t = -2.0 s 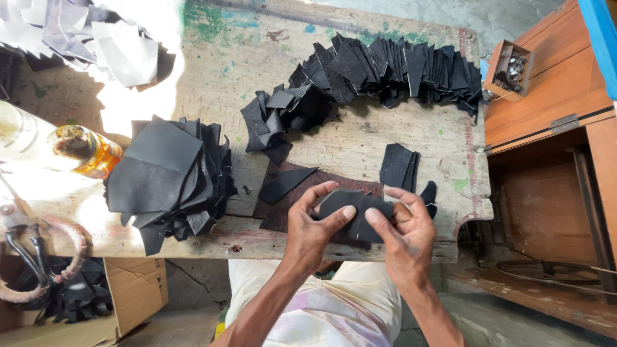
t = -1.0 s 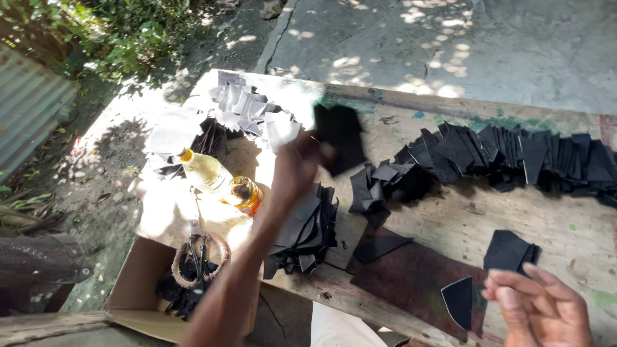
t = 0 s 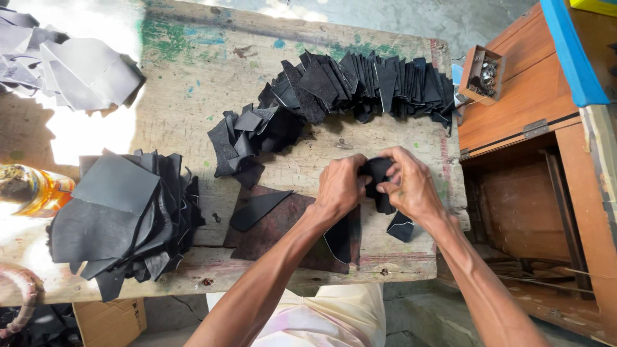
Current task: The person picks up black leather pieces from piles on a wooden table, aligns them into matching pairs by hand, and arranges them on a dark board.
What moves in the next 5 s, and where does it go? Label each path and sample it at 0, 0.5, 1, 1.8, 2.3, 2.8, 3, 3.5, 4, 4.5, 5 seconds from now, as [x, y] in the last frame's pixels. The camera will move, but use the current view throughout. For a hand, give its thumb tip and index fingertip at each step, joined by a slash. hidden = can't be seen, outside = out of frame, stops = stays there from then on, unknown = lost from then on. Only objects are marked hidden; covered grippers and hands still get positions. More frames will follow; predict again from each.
rounded triangular black leather piece: [338, 241] [338, 241] [348, 236] [363, 229] [353, 229] [349, 230] [354, 226] [350, 233] [331, 252] stops
squarish black leather piece: [378, 173] [299, 270] [267, 280] [305, 234] [323, 234] [321, 234] [325, 225] [327, 229] [318, 232] [318, 232] [312, 231]
long pointed black leather piece: [257, 209] [257, 209] [256, 213] [278, 209] [278, 209] [278, 209] [278, 209] [278, 209] [278, 209] [297, 199] [282, 173]
left hand: [365, 179]/[363, 163] [289, 303]/[297, 272] [273, 304]/[266, 278] [306, 256]/[302, 224] [320, 263]/[313, 223] [319, 262]/[314, 222] [317, 256]/[308, 209] [311, 250]/[314, 214] [261, 225]/[262, 199] [289, 210]/[278, 191] [276, 245]/[272, 223]
right hand: [383, 189]/[383, 157] [388, 188]/[388, 177] [273, 211]/[272, 193] [360, 239]/[365, 226] [352, 241]/[358, 231] [346, 241]/[353, 231] [350, 241]/[358, 230] [345, 248]/[355, 231] [355, 277]/[361, 249] [339, 280]/[359, 235] [356, 244]/[332, 218]

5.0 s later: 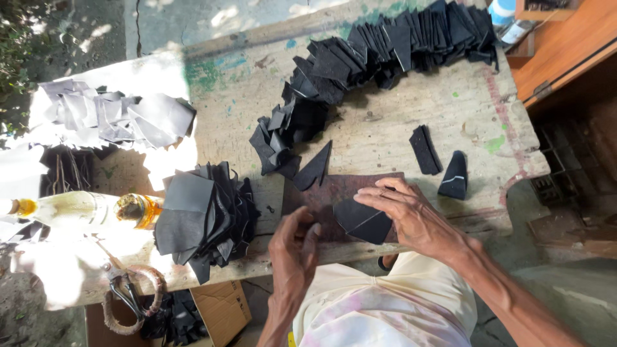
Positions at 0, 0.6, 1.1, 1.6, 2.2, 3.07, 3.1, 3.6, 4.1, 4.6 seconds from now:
rounded triangular black leather piece: [372, 227] [359, 226] [341, 223] [341, 223] [341, 223] [347, 211] [347, 212] [338, 217] [346, 216] [350, 219]
squarish black leather piece: [354, 213] [366, 205] [365, 213] [365, 213] [365, 213] [373, 209] [376, 206] [364, 210] [369, 215] [368, 216]
left hand: [315, 228]/[308, 209] [316, 226]/[308, 211] [307, 221]/[306, 209] [308, 219]/[307, 209] [309, 218]/[308, 210] [334, 224]/[326, 209] [330, 222]/[323, 207] [330, 223]/[326, 206] [339, 232]/[331, 207] [344, 238]/[338, 211]
right hand: [395, 218]/[363, 196] [375, 217]/[371, 190] [385, 238]/[386, 203] [439, 202]/[456, 184] [451, 99]/[448, 85] [362, 200]/[379, 174] [365, 201]/[377, 180] [380, 225]/[368, 205] [363, 234]/[363, 210] [362, 238]/[361, 211]

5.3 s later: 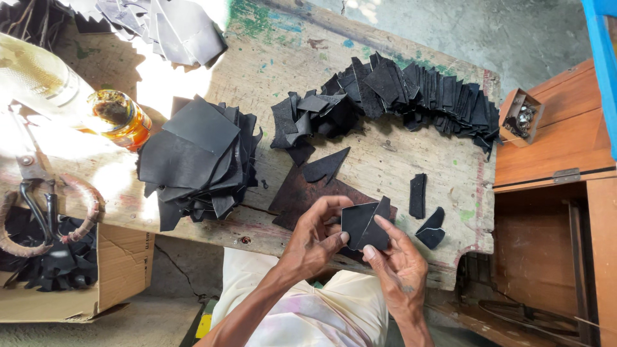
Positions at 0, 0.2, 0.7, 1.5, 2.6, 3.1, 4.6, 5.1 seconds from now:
rounded triangular black leather piece: [357, 222] [358, 221] [358, 220] [355, 220] [358, 229] [356, 232] [354, 246] [350, 254]
squarish black leather piece: [377, 229] [383, 224] [382, 223] [379, 224] [382, 234] [381, 235] [372, 255] [371, 258]
left hand: [346, 239]/[350, 207] [352, 239]/[356, 211] [355, 243]/[357, 209] [354, 244]/[353, 208] [362, 245]/[361, 218] [361, 239]/[359, 220] [365, 244]/[363, 225] [363, 237]/[362, 227]

